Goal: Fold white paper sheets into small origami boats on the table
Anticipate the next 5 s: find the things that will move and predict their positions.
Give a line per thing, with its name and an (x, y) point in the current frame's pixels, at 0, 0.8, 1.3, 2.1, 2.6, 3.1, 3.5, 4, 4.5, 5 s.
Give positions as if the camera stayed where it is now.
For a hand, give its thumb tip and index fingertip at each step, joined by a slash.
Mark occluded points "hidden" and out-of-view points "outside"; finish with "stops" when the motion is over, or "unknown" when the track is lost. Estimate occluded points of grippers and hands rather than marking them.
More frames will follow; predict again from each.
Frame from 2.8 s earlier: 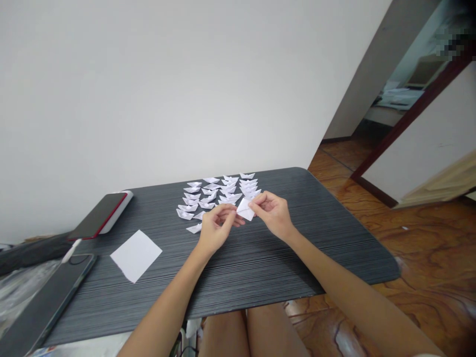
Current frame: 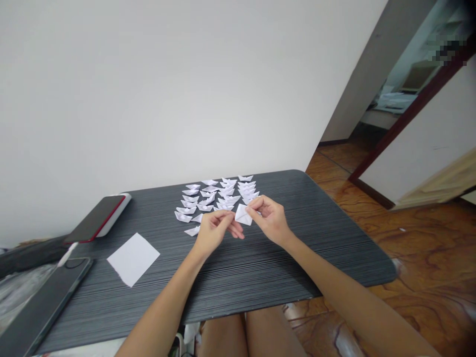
left hand: (238, 215)/(239, 222) (239, 220)/(238, 233) (240, 221)/(239, 229) (239, 215)/(238, 223) (239, 217)/(239, 225) (239, 215)/(240, 223) (246, 221)/(244, 224) (239, 217)/(236, 203) (235, 216)/(238, 203) (236, 216)/(235, 214)
right hand: (247, 209)/(252, 212) (247, 209)/(253, 212) (247, 209)/(253, 214) (241, 217)/(239, 209) (242, 214)/(244, 219) (244, 214)/(239, 217) (246, 215)/(243, 220) (249, 216)/(237, 216) (246, 213)/(239, 213) (241, 216)/(233, 209)

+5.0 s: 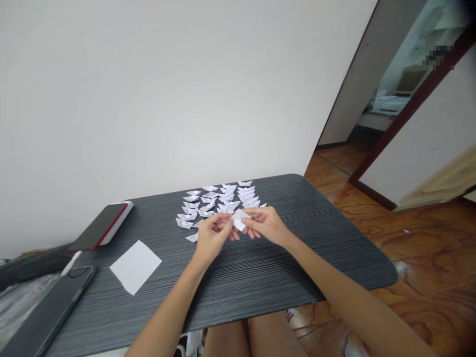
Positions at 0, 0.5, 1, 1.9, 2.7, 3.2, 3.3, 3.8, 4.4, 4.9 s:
left hand: (236, 221)/(235, 219) (234, 224)/(236, 221) (237, 224)/(239, 216) (237, 223)/(240, 219) (237, 226)/(241, 221) (240, 224)/(244, 220) (241, 225)/(245, 220) (244, 225)/(246, 224) (243, 228)/(246, 233) (245, 227)/(247, 222)
right hand: (241, 221)/(233, 214) (249, 223)/(240, 222) (246, 221)/(241, 216) (248, 217)/(243, 218) (253, 222)/(246, 229) (250, 222)/(241, 220) (248, 220)/(242, 213) (247, 220)/(244, 225) (248, 218)/(246, 225) (242, 223)/(237, 220)

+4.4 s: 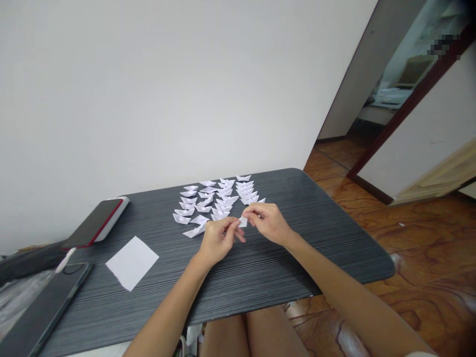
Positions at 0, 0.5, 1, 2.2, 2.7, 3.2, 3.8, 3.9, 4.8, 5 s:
white origami paper boat: (242, 222) (240, 221) (237, 219) (233, 219) (235, 220) (238, 220) (235, 213) (235, 215) stops
left hand: (240, 224)/(244, 228) (243, 223)/(244, 217) (239, 221)/(240, 212) (242, 222)/(242, 220) (235, 219)/(238, 215) (236, 219)/(235, 217) (237, 221)/(231, 205) (235, 218)/(231, 202) (238, 219)/(236, 215) (237, 219)/(237, 216)
right hand: (245, 213)/(244, 221) (240, 219)/(234, 215) (240, 217)/(229, 212) (236, 220)/(237, 220) (237, 216)/(236, 217) (240, 217)/(239, 218) (246, 210)/(241, 210) (246, 212)/(241, 214) (241, 219)/(236, 220) (243, 219)/(240, 223)

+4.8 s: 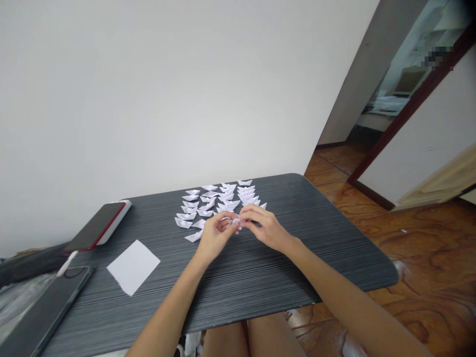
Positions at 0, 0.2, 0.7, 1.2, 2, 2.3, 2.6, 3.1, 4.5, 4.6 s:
left hand: (241, 223)/(239, 219) (239, 223)/(240, 221) (237, 227)/(242, 224) (244, 231)/(242, 216) (240, 228)/(238, 213) (241, 229)/(242, 219) (237, 227)/(242, 223) (239, 224)/(240, 223) (236, 221)/(236, 228) (233, 220)/(233, 223)
right hand: (244, 223)/(239, 224) (246, 223)/(243, 227) (244, 224)/(242, 228) (246, 216)/(245, 217) (248, 225)/(238, 221) (248, 223)/(239, 223) (247, 223)/(240, 225) (244, 221)/(246, 222) (243, 220)/(238, 215) (245, 217)/(241, 211)

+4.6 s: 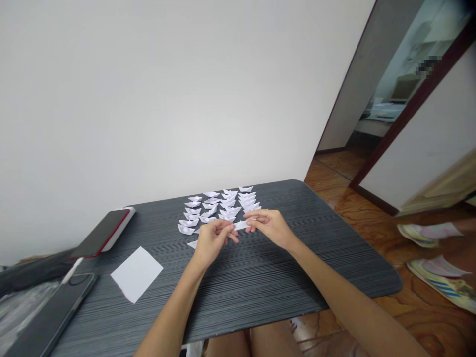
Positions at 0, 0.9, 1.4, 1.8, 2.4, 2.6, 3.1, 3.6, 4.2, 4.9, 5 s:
white origami paper boat: (240, 225) (232, 228) (180, 240) stops
white square paper sheet: (137, 274) (137, 274) (137, 274) (137, 274) (137, 274) (137, 274) (139, 282) (171, 229) (242, 216) (245, 231) (246, 229)
left hand: (235, 226)/(235, 230) (220, 230)/(224, 229) (140, 296)/(142, 275) (137, 298)/(140, 283) (138, 308)/(139, 294) (138, 306)/(140, 292) (130, 303)/(136, 301) (120, 230)/(135, 229) (230, 206)/(239, 210) (239, 227)/(240, 216) (239, 226)/(240, 218)
right hand: (247, 223)/(242, 218) (245, 228)/(237, 227) (184, 238)/(186, 239) (181, 241)/(183, 239) (164, 284)/(164, 279) (158, 295)/(154, 280) (158, 291)/(151, 276) (169, 236)/(170, 240) (249, 212)/(238, 206) (245, 219)/(245, 219) (246, 217)/(248, 217)

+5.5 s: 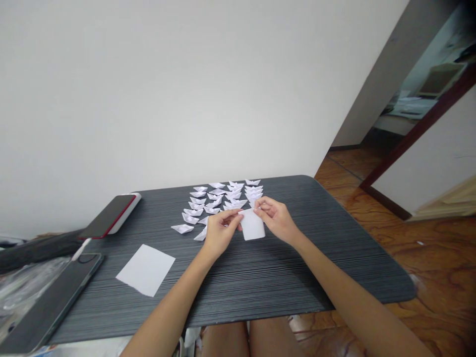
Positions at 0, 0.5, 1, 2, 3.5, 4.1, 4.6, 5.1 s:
white square paper sheet: (252, 224) (253, 226) (254, 228) (249, 221) (246, 219) (246, 217) (243, 212) (248, 213)
left hand: (244, 217)/(244, 212) (244, 217)/(247, 212) (243, 217)/(246, 210) (245, 218)/(245, 217) (240, 215)/(239, 220) (240, 214)/(240, 216) (239, 213)/(236, 200) (242, 215)/(240, 213)
right hand: (253, 210)/(256, 211) (254, 211)/(256, 211) (250, 217)/(247, 210) (251, 215)/(246, 209) (250, 226)/(250, 229) (254, 219)/(250, 217) (258, 213)/(249, 203) (255, 215)/(251, 211)

